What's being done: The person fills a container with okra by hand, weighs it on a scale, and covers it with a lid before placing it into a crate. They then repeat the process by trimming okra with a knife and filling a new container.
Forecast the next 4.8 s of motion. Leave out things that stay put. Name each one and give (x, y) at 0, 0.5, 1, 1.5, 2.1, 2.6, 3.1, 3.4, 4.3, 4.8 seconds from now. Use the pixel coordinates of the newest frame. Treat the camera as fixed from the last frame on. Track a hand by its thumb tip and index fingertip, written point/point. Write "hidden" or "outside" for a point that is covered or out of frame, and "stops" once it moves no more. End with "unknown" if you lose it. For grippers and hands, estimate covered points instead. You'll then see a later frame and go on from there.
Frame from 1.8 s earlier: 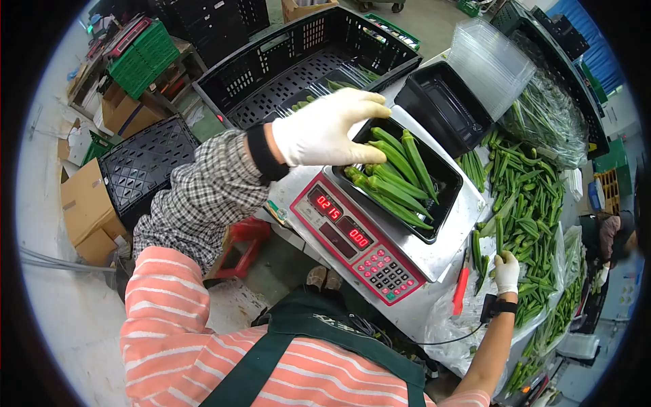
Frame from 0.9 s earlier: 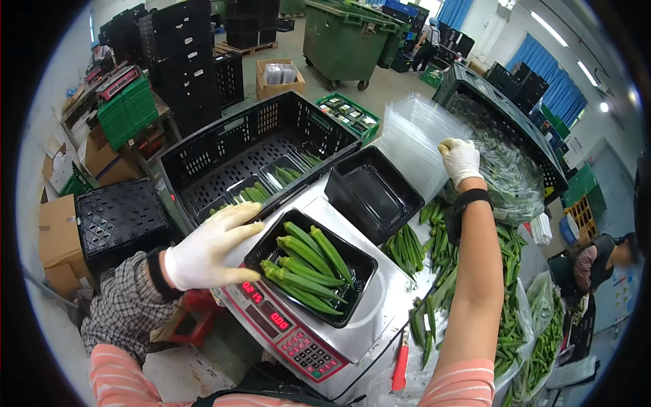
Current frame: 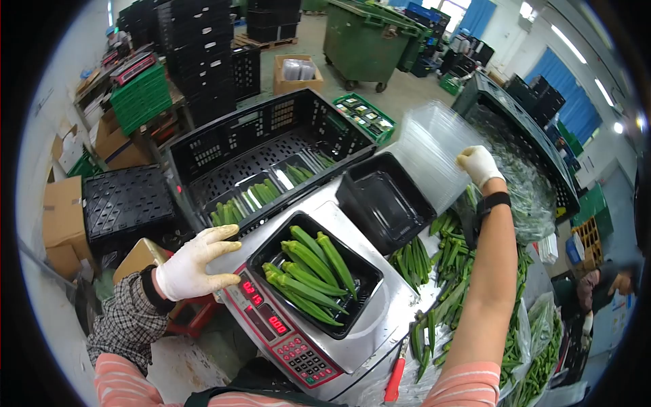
clear plastic lid: (441, 142) (441, 140) (443, 135) (441, 142) (327, 239) (314, 271) (315, 265) (312, 264) (323, 272) (318, 271)
left hand: (234, 285)/(238, 248) (223, 291)/(222, 255) (214, 299)/(211, 267) (211, 303)/(211, 273) (250, 267)/(276, 214) (251, 257)/(256, 250) (255, 253)/(257, 239) (251, 250)/(256, 231) (306, 211)/(307, 222) (251, 265)/(251, 267)
right hand: (461, 161)/(462, 160) (457, 153)/(458, 155) (464, 148)/(465, 149) (457, 151)/(463, 147) (400, 282)/(404, 280) (357, 259)/(366, 253) (359, 254)/(369, 252) (360, 254)/(364, 253) (371, 249)/(367, 249) (347, 339)/(343, 334)

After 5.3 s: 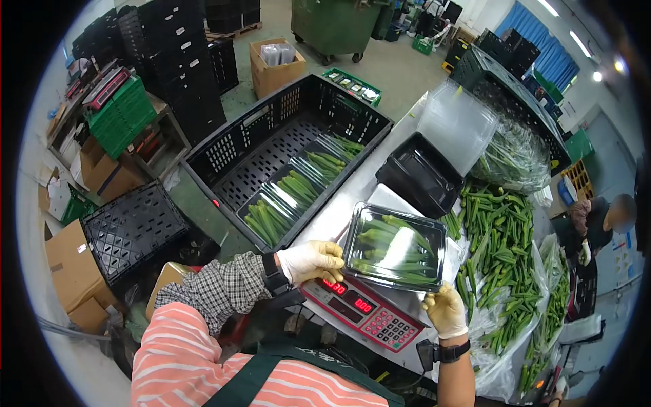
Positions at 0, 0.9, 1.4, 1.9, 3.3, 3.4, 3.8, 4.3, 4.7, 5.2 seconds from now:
black plastic tray: (395, 248) (292, 129) (306, 128) stops
clear plastic lid: (395, 245) (292, 127) (307, 127) stops
black plastic tray: (422, 173) (422, 173) (422, 174) (402, 232) (402, 250) stops
bunch of okra pods: hidden hidden hidden hidden (451, 325) (458, 320) (444, 329) (432, 333) (441, 334) (456, 335)
left hand: (340, 260)/(342, 261) (290, 125)/(285, 131) (275, 120)/(273, 124) (220, 140)/(248, 128) (466, 319)/(463, 316) (470, 315)/(467, 311) (455, 341)/(453, 330) (443, 343)/(441, 334) (450, 343)/(450, 334) (466, 335)/(464, 331)
right hand: (444, 287)/(436, 287) (511, 315)/(505, 314) (443, 203)/(443, 193) (408, 276)/(412, 273) (477, 299)/(475, 299) (471, 319)/(470, 313) (460, 229)/(466, 214) (444, 230)/(449, 212) (483, 257)/(486, 247) (504, 300)/(502, 293)

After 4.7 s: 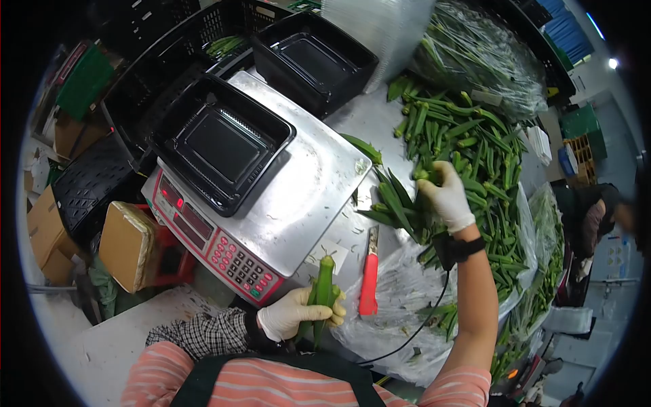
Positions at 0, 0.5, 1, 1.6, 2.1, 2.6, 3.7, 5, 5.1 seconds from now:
bunch of okra pods: (321, 295) (341, 299) (365, 319) (351, 290) (334, 286) (350, 288) (222, 147) stops
left hand: (327, 314)/(341, 299) (354, 309)/(366, 300) (379, 325)/(395, 316) (360, 307)/(373, 286) (344, 301)/(357, 281) (353, 302)/(371, 278) (162, 199)/(180, 161) (351, 286)/(355, 284) (351, 288)/(355, 284)
right hand: (421, 181)/(427, 167) (460, 262)/(461, 250) (390, 352)/(400, 336) (424, 302)/(428, 290) (409, 278)/(413, 265) (411, 295)/(393, 296) (423, 219)/(429, 215) (390, 241)/(402, 229) (394, 237)/(406, 227)

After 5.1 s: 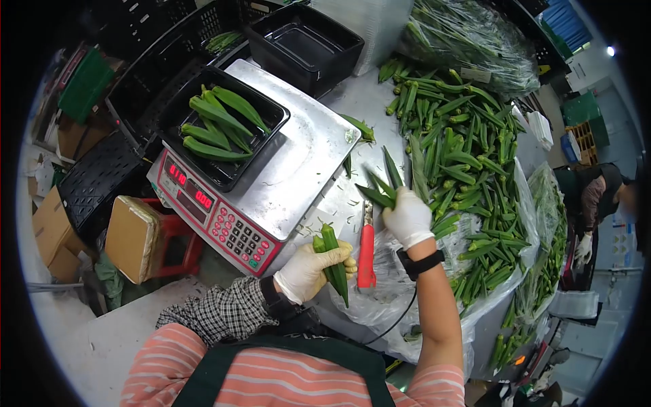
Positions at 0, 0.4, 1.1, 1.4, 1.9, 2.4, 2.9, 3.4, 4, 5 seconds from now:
bunch of okra pods: (332, 260) (348, 289) (351, 269) (339, 265) (364, 271) (346, 280) (310, 268) (284, 253) (206, 121) (214, 123)
long okra pod: hidden hidden hidden (453, 142) (405, 247) (351, 283) (328, 285) (322, 276) (218, 85) hidden
left hand: (343, 251)/(348, 248) (357, 286)/(375, 284) (365, 256)/(381, 249) (355, 257)/(367, 247) (370, 253)/(390, 256) (339, 272)/(373, 270) (282, 271)/(321, 259) (237, 245)/(283, 230) (152, 103)/(172, 93) (107, 109)/(121, 92)
right hand: (389, 208)/(400, 198) (383, 270)/(372, 235) (436, 212)/(432, 181) (444, 177)/(442, 173) (392, 301)/(384, 291) (357, 347)/(339, 329) (319, 295)/(334, 276) (345, 290)/(313, 257) (210, 105)/(225, 95) (403, 231)/(402, 232)

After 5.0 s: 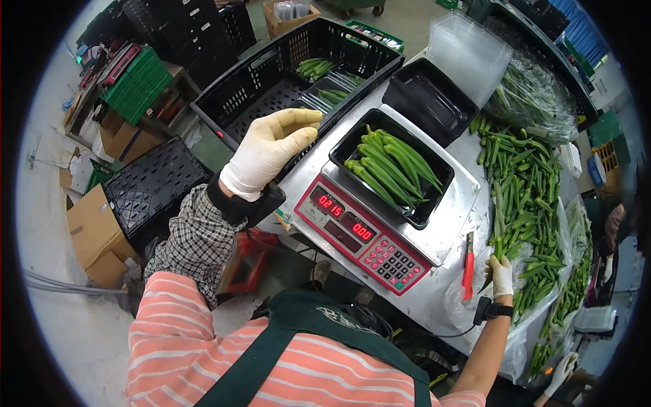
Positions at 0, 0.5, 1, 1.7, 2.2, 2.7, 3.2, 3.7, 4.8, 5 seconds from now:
black plastic tray: (392, 168) (392, 168) (392, 168) (392, 168) (392, 168) (392, 168) (393, 165) (393, 174) (316, 66) (279, 66)
clear plastic lid: (471, 49) (471, 49) (468, 44) (469, 45) outside (403, 154) (394, 160) (393, 170) (318, 62) (278, 62)
bunch of okra pods: (389, 168) (389, 168) (389, 168) (389, 168) (389, 168) (389, 168) (389, 168) (389, 168) (311, 72) (282, 65)
left hand: (313, 132)/(320, 116) (312, 147)/(318, 131) (276, 157)/(281, 143) (280, 149)/(285, 138) (286, 129)/(291, 115) (353, 143)/(355, 138) (342, 154)/(338, 142) (338, 120)/(335, 134) (276, 69)/(288, 70) (260, 64)/(260, 69)
right hand: (493, 256)/(491, 257) (493, 223)/(499, 216) (492, 56)/(491, 53) (486, 55)/(486, 55) (524, 23)/(520, 26) (453, 139)/(453, 151) (438, 138)/(445, 146) (442, 139)/(433, 149) (429, 71)/(421, 73) (480, 107)/(470, 105)

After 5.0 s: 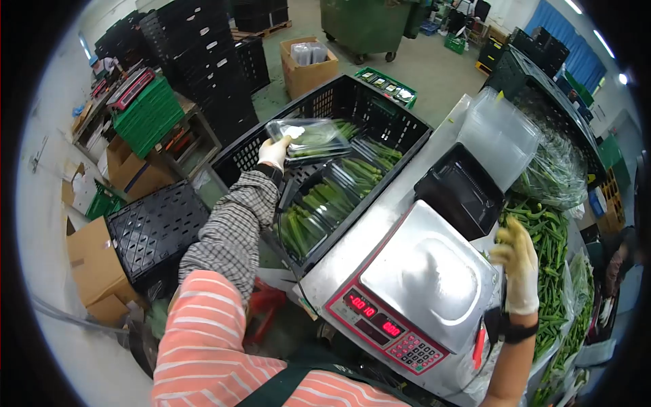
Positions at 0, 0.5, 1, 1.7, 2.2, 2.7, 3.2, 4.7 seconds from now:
black plastic tray: (310, 142) (302, 158) stops
clear plastic lid: (309, 138) (303, 156) stops
black plastic tray: (461, 189) (461, 189) (461, 189) (456, 277) (469, 299) stops
bunch of okra pods: (313, 141) (303, 158) (304, 160) hidden hidden hidden hidden hidden
left hand: (287, 133)/(285, 137) (284, 166)/(289, 169) (272, 120)/(265, 126) outside/(444, 378) (497, 382)/(498, 380) (498, 388)/(498, 387) (499, 388)/(498, 388) (509, 342)/(508, 335)
right hand: (522, 233)/(510, 221) (550, 331)/(541, 330) (532, 302)/(534, 296) (455, 316)/(457, 308) (527, 303)/(524, 309) (552, 384)/(548, 387) (532, 380)/(537, 374) (520, 315)/(524, 315)

